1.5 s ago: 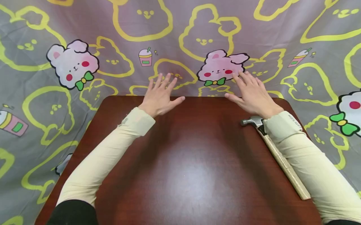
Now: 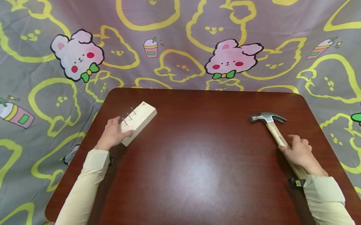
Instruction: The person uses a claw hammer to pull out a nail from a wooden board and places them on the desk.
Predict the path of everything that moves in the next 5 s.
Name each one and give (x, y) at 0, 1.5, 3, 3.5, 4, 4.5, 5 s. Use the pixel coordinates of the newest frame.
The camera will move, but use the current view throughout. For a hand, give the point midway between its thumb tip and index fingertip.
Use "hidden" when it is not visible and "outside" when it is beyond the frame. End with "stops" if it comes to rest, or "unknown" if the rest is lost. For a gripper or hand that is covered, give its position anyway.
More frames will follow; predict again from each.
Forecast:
claw hammer with wooden handle: (281, 143) (282, 142) (283, 144) (284, 145) (284, 149) (278, 149) (275, 148)
pale wooden board: (136, 122) (140, 122) (198, 125) stops
metal nail: (134, 111) (138, 110) (204, 116) stops
metal nail: (130, 116) (134, 116) (197, 118) stops
left hand: (124, 125) (132, 125) (191, 126) stops
right hand: (286, 141) (282, 143) (282, 143) (296, 165) (299, 182) (277, 179) (272, 175)

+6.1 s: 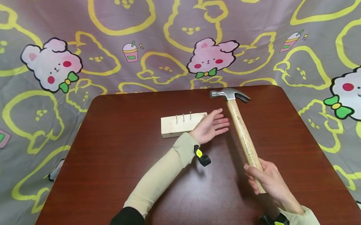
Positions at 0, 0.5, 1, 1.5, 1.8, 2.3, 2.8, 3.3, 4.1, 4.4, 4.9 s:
claw hammer with wooden handle: (241, 131) (226, 140) (222, 140) (217, 139) (213, 137) (208, 133) (206, 129) (208, 131) (210, 130) (215, 131) (231, 132)
left hand: (223, 112) (224, 113) (220, 115) (213, 119) (203, 120) (193, 116) (190, 114) (190, 116) (194, 117) (198, 118) (208, 122)
right hand: (246, 169) (236, 179) (234, 179) (240, 176) (240, 167) (254, 146) (209, 160) (234, 136) (245, 134) (249, 134) (265, 131)

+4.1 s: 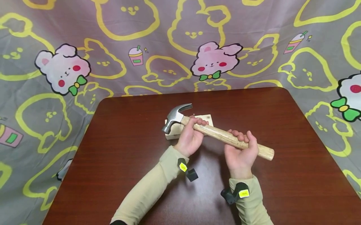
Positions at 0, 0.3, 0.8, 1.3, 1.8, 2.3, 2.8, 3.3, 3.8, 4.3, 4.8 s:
claw hammer with wooden handle: (213, 133) (217, 133) (234, 134) (244, 138) (249, 133) (249, 128) (246, 122) (228, 113) (212, 100) (204, 99) (199, 96)
left hand: (197, 119) (201, 120) (210, 124) (222, 139) (191, 141) (170, 130) (179, 125) (180, 127) stops
right hand: (249, 136) (253, 136) (268, 133) (275, 134) (285, 129) (273, 119) (257, 107) (228, 93) (202, 81) (193, 78) (186, 75)

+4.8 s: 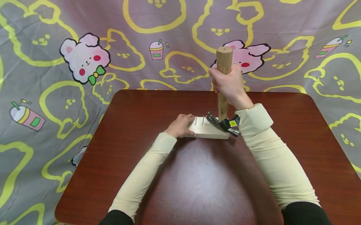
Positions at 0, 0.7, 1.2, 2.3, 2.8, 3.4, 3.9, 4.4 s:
claw hammer with wooden handle: (223, 97) (233, 97) (237, 99) (241, 97) (255, 102) (255, 102) (256, 104) (257, 107)
right hand: (212, 74) (228, 73) (235, 77) (240, 76) (269, 82) (265, 84) (267, 86) (267, 90)

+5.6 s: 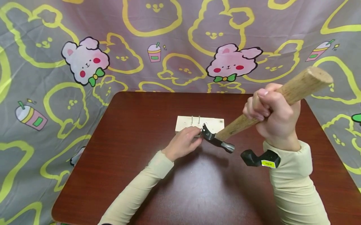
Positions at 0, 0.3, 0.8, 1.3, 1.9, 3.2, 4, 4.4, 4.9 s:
claw hammer with wooden handle: (250, 117) (249, 117) (250, 119) (249, 119) (247, 121) (246, 119) (246, 118) (243, 117) (231, 106)
metal nail: (201, 131) (201, 131) (202, 132) (201, 132) (188, 127) (161, 137) (160, 137) hidden hidden
left hand: (200, 138) (201, 137) (202, 135) (201, 134) (187, 130) (161, 138) (160, 138) (164, 134) (187, 123)
right hand: (264, 101) (263, 100) (263, 101) (261, 102) (259, 103) (255, 100) (255, 100) (250, 97) (227, 88)

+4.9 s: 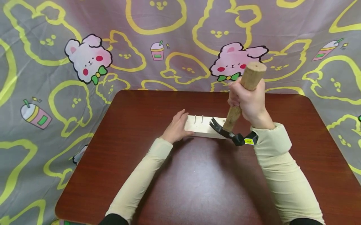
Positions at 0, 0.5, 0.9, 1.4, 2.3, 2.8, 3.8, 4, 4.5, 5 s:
claw hammer with wooden handle: (236, 108) (227, 103) (216, 99) (212, 97) (215, 96) (222, 99) (226, 100) (226, 99) (233, 100) (243, 104)
right hand: (232, 88) (218, 84) (206, 81) (200, 78) (206, 76) (218, 78) (224, 79) (224, 79) (238, 78) (256, 83)

